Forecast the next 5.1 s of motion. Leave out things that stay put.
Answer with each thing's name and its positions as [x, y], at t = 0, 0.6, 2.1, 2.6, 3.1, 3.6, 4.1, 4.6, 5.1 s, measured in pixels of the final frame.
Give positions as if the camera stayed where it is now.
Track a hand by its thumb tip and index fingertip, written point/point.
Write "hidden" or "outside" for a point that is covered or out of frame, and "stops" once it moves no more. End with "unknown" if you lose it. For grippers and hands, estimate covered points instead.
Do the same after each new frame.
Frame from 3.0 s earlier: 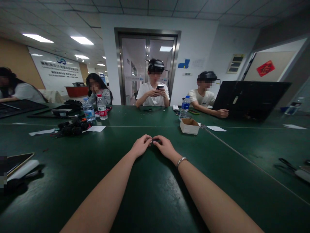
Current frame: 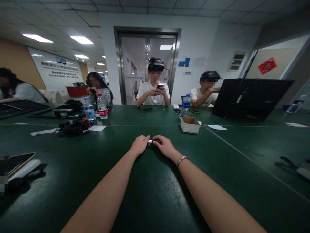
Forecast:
small black and silver USB drive: [152, 142] [152, 141] [243, 153] [245, 154] [247, 156] [249, 157] [234, 146] [216, 135] [216, 135]
black USB stick with metal plug: [36, 172] [36, 172] hidden [45, 174] [46, 174] [84, 163] [118, 153] [148, 144] [150, 144]
right hand: [153, 142]/[152, 140] [153, 142]/[151, 140] [232, 147]/[237, 151] [240, 149]/[236, 157] [242, 157]/[243, 159] [240, 154]/[244, 160] [215, 143]/[216, 142] [146, 147]/[147, 142] [147, 147]/[147, 142]

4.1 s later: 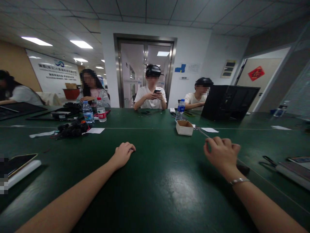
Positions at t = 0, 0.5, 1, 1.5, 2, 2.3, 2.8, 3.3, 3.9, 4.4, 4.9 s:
small black and silver USB drive: [221, 146] [205, 135] stops
black USB stick with metal plug: [117, 153] [146, 144] [147, 144] [147, 145] [144, 144] [148, 143] [151, 142] stops
left hand: [133, 150]/[136, 151] [145, 138]/[147, 136] [145, 137]/[147, 136] [143, 137]/[146, 136] [142, 137]/[145, 136] [145, 137]/[148, 136] [149, 140]/[147, 138] [152, 142]/[152, 140] [149, 138]/[149, 140] [151, 141]/[151, 141] [150, 141]/[149, 141]
right hand: [206, 144]/[208, 143] [143, 148]/[144, 144] [145, 148]/[145, 143] [144, 150]/[143, 144] [147, 153]/[146, 145] [147, 149]/[144, 144] [150, 144]/[150, 141] stops

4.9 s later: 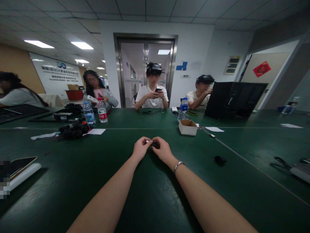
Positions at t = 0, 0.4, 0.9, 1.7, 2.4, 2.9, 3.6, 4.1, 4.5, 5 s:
right hand: [153, 147]/[152, 142] [154, 147]/[151, 144] [154, 146]/[152, 141] [153, 141]/[154, 139] stops

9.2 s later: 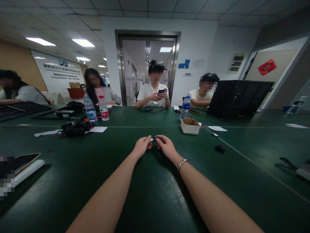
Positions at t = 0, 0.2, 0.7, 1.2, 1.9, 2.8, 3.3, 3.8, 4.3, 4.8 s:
black USB stick with metal plug: [154, 140] [154, 138] [155, 140] [154, 140] [154, 140] [155, 140] [153, 140] [124, 140] [57, 159] hidden
left hand: [152, 135]/[152, 142] [153, 136]/[151, 139] [153, 137]/[152, 139] [151, 134]/[151, 144] [149, 133]/[151, 143] [149, 132]/[151, 140] [148, 133]/[153, 137] [126, 140]/[124, 143] [62, 156]/[58, 161] unknown
right hand: [157, 139]/[155, 137] [157, 139]/[155, 137] [157, 139]/[156, 136] [156, 140]/[155, 136] [156, 142]/[155, 137] [155, 144]/[156, 139] [151, 145]/[153, 141] [166, 141]/[166, 133] [214, 145]/[211, 143] [214, 136]/[214, 133]

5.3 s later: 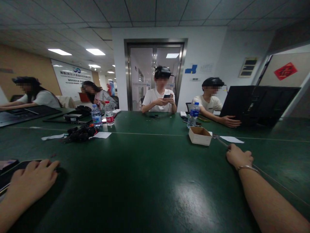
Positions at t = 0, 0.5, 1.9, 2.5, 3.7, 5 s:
left hand: [55, 171]/[61, 168] [60, 168]/[64, 162] [162, 154]/[162, 143] [156, 146]/[155, 145] [158, 150]/[159, 147] [158, 148]/[158, 150]
right hand: [231, 149]/[228, 148] [227, 158]/[226, 156] [160, 148]/[157, 146] [156, 151]/[156, 146] [161, 148]/[162, 145] [159, 149]/[160, 145]

